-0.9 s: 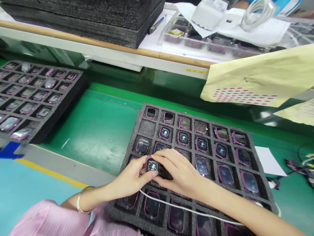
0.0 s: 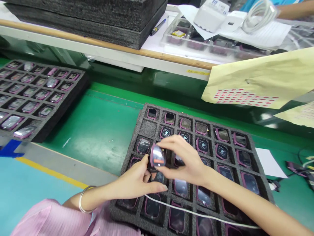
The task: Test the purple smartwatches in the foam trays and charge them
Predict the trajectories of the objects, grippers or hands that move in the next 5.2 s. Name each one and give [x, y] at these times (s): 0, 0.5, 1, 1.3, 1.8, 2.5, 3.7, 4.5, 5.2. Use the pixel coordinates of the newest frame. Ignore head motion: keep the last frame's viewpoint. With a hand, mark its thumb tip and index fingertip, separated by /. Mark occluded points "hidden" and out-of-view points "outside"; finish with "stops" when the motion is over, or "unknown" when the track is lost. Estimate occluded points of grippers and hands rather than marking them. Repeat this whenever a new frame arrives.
purple smartwatch: [158, 156] [149, 127] stops
purple smartwatch: [144, 146] [144, 146] [144, 146] [155, 151] [150, 170] [150, 173] [143, 146] stops
purple smartwatch: [161, 148] [161, 148] [161, 148] [161, 148] [161, 148] [161, 148] [160, 151] [152, 172] [152, 172]
black watch charger with white cable: [186, 211] [183, 216] [184, 220] [186, 220] [184, 217] [183, 214] [186, 219] [185, 217] [184, 216]
left hand: [164, 185]/[159, 165] [158, 191]/[156, 182] [157, 186]/[158, 175] [157, 190]/[156, 173] [155, 174]/[157, 167] [153, 175]/[154, 173] [159, 192]/[158, 176] [157, 178]/[157, 171] [156, 177]/[157, 172]
right hand: [157, 161]/[155, 146] [143, 147]/[145, 138] [144, 152]/[145, 142] [152, 158]/[148, 146] [156, 175]/[148, 161] [153, 179]/[148, 162] [161, 157]/[160, 145] [152, 181]/[147, 164] [151, 181]/[148, 164]

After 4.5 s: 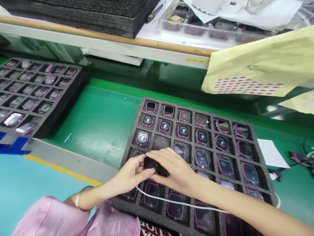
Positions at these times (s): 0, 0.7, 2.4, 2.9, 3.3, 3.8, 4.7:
purple smartwatch: [150, 163] [150, 163] [163, 145] stops
purple smartwatch: [180, 150] [180, 150] [168, 169] stops
black watch charger with white cable: [183, 204] [182, 204] [199, 230] [198, 227] [198, 226] stops
left hand: [156, 169]/[156, 162] [155, 168]/[156, 163] [175, 176]/[175, 167] [173, 176]/[174, 171] stops
right hand: [150, 172]/[146, 155] [149, 172]/[146, 155] [172, 174]/[165, 159] [168, 179]/[164, 160] stops

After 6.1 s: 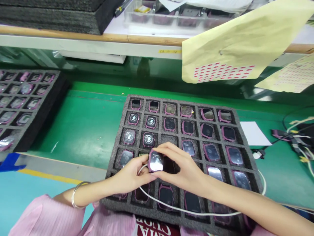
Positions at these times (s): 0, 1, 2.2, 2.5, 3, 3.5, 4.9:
purple smartwatch: [156, 161] [152, 163] [154, 159] [154, 159] [153, 160] [152, 163] [170, 144]
left hand: [159, 175]/[157, 166] [157, 171]/[160, 162] [150, 156]/[150, 168] [151, 155]/[152, 169] [158, 166]/[159, 164] [156, 168]/[159, 165] [159, 178]/[161, 165]
right hand: [155, 169]/[152, 152] [154, 169]/[150, 153] [153, 169]/[150, 147] [154, 165]/[149, 151] [154, 170]/[148, 151] [153, 174]/[150, 153] [155, 147]/[151, 135]

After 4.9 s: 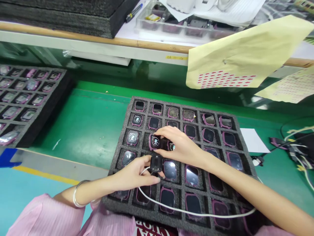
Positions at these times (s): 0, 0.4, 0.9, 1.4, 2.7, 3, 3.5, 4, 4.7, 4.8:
purple smartwatch: [155, 142] [157, 162] [155, 164] stops
left hand: [162, 180]/[163, 167] [163, 178]/[163, 166] [161, 170]/[161, 167] [160, 172]/[161, 167] [160, 174]/[161, 170] [161, 175]/[160, 169] [158, 174]/[160, 175] [159, 179]/[160, 177] [160, 176]/[159, 172] [160, 176]/[160, 171]
right hand: [158, 148]/[154, 137] [162, 170]/[153, 155] [158, 171]/[152, 155] [157, 173]/[152, 157] [158, 172]/[154, 155] [158, 172]/[155, 155] [160, 180]/[151, 154] [162, 179]/[152, 159] [159, 173]/[154, 154] [159, 173]/[153, 154]

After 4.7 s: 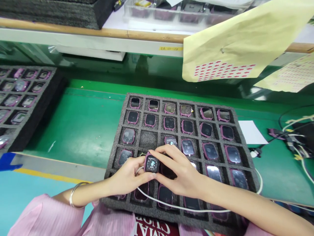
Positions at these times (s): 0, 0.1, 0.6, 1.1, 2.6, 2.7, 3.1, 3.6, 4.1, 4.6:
purple smartwatch: [152, 164] [151, 164] [152, 164] [152, 167] [148, 154] [148, 154] [151, 153] [160, 135] [163, 137] [165, 134]
black watch charger with white cable: [182, 208] [182, 208] [181, 208] [183, 208] [189, 225] [188, 226] [192, 228] [194, 198] [187, 185] [187, 187]
left hand: [157, 173]/[157, 169] [157, 173]/[157, 168] [155, 173]/[157, 167] [154, 177]/[154, 172] [152, 163]/[154, 169] [151, 162]/[153, 171] [154, 158]/[157, 167] [169, 144]/[167, 141] [164, 146]/[170, 133] [164, 143]/[164, 148]
right hand: [156, 170]/[150, 152] [155, 171]/[149, 152] [154, 174]/[149, 151] [157, 173]/[151, 155] outside unknown

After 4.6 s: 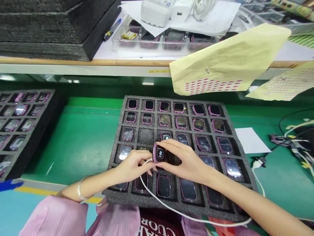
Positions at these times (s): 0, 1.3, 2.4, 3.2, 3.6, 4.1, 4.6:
purple smartwatch: [159, 153] [152, 155] [151, 138] stops
purple smartwatch: [183, 140] [183, 140] hidden [176, 160] [177, 164] [178, 166] [177, 167]
black watch charger with white cable: [184, 216] [182, 211] [189, 218] outside outside outside [205, 235]
left hand: [158, 164]/[159, 168] [154, 161]/[153, 157] [165, 166]/[165, 157] [186, 170]/[181, 163] [186, 173]/[183, 168] [186, 175]/[178, 173] [185, 176]/[179, 174]
right hand: [159, 162]/[155, 145] [151, 163]/[150, 147] [174, 145]/[170, 138] [179, 168]/[174, 152] [179, 170]/[173, 156] [182, 172]/[175, 158] [181, 174]/[176, 160]

